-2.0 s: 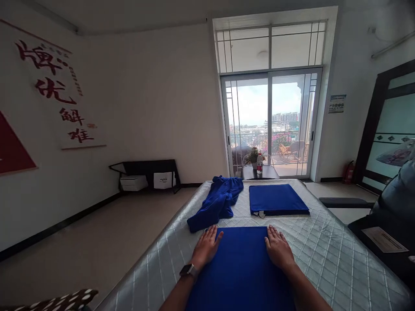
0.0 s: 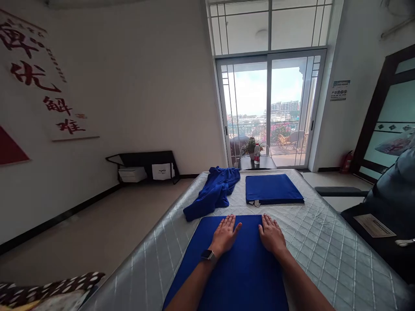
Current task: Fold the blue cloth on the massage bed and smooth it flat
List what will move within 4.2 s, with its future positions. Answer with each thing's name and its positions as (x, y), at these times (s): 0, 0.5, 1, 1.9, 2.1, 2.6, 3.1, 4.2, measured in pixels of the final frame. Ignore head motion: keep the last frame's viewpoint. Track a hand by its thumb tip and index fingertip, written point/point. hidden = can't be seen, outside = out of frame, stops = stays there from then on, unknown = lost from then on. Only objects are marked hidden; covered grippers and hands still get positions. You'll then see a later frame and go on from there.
left hand: (240, 226)/(236, 217) (214, 224)/(211, 216) (212, 223)/(209, 215) (203, 221)/(200, 216) (213, 224)/(213, 217) (248, 224)/(244, 215) (206, 229)/(203, 220) (206, 236)/(203, 226)

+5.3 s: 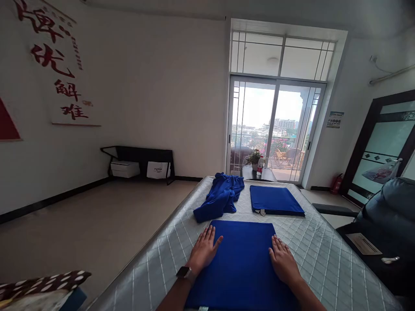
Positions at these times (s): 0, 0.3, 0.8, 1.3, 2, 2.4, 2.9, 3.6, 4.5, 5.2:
left hand: (222, 239)/(215, 228) (221, 240)/(215, 228) (266, 260)/(264, 244) (232, 251)/(228, 237) (221, 250)/(214, 237) (223, 249)/(214, 233) (280, 276)/(275, 255) (218, 282)/(213, 258) (231, 282)/(228, 258) (223, 289)/(218, 264)
right hand: (271, 251)/(273, 238) (272, 250)/(273, 238) (273, 251)/(274, 238) (273, 251)/(274, 238) (273, 253)/(274, 240) (278, 275)/(279, 257) (280, 277)/(279, 258) (278, 276)/(278, 258) (279, 292)/(280, 272) (280, 293)/(280, 272)

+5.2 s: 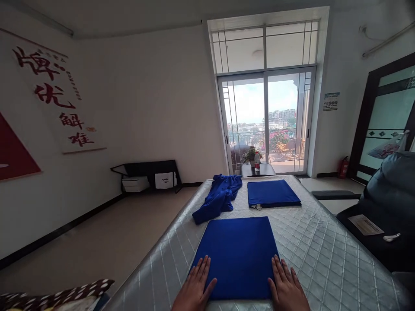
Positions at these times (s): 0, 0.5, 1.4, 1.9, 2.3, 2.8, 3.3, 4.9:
left hand: (216, 281)/(213, 260) (205, 283)/(200, 262) (204, 285)/(199, 264) (195, 288)/(206, 264) unknown
right hand: (270, 281)/(271, 262) (268, 281)/(270, 263) (267, 280)/(270, 262) (268, 282)/(268, 265) (276, 279)/(271, 274) (279, 283)/(273, 278) (280, 280)/(274, 268) (274, 285)/(272, 265)

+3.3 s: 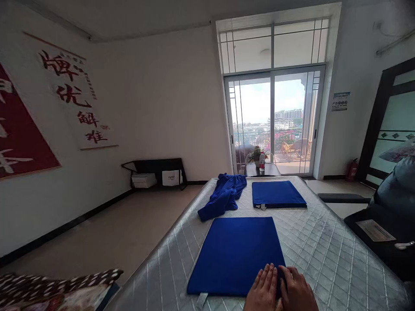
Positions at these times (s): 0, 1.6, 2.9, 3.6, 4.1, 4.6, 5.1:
left hand: (279, 297)/(279, 270) (215, 277)/(212, 258) (210, 278)/(200, 261) (212, 279)/(201, 260) (249, 261)/(244, 242) (248, 247)/(243, 234) (220, 239)/(213, 230)
right hand: (284, 281)/(278, 269) (278, 285)/(276, 266) (278, 285)/(279, 267) (268, 252)/(271, 238) stops

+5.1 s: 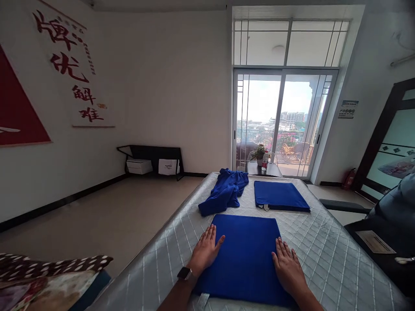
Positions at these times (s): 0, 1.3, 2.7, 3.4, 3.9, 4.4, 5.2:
left hand: (223, 238)/(215, 227) (225, 237)/(218, 224) (231, 220)/(223, 213) stops
right hand: (274, 256)/(277, 241) (270, 232)/(273, 222) (270, 232)/(272, 222) (267, 227)/(271, 218) (270, 227)/(272, 219) stops

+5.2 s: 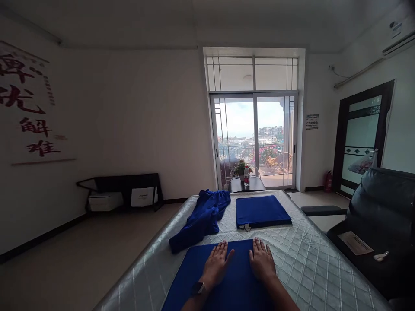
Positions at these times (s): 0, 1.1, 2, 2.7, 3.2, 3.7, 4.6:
left hand: (232, 254)/(228, 244) (201, 254)/(196, 245) (198, 255)/(193, 247) (262, 249)/(260, 241) (232, 255)/(230, 245) (201, 256)/(199, 246) (201, 254)/(197, 246)

